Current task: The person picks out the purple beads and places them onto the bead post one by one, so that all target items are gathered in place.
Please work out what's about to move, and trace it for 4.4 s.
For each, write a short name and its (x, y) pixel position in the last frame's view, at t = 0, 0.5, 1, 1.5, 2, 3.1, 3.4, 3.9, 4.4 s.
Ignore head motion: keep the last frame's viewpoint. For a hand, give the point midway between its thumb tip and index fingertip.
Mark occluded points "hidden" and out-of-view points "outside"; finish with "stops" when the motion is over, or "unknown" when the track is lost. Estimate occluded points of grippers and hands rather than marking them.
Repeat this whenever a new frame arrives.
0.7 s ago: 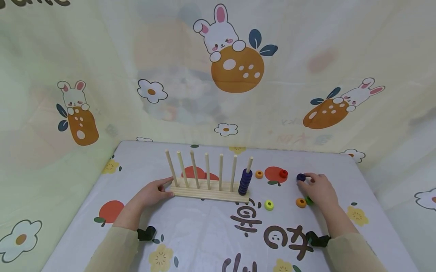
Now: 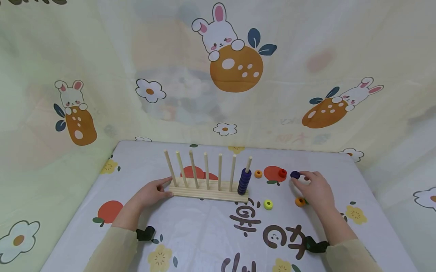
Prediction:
purple bead: (295, 175) (289, 172) (283, 168) (274, 162) (266, 156) (251, 156) (251, 157) (247, 168) (247, 168)
right hand: (300, 176) (294, 173) (288, 168) (280, 162) (271, 157) (258, 157) (257, 158) (260, 161) (264, 168)

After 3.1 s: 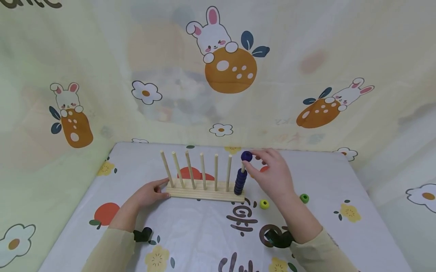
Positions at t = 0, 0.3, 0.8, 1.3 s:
purple bead: (247, 156) (247, 157) (243, 168) (243, 168)
right hand: (253, 157) (253, 158) (255, 161) (259, 168)

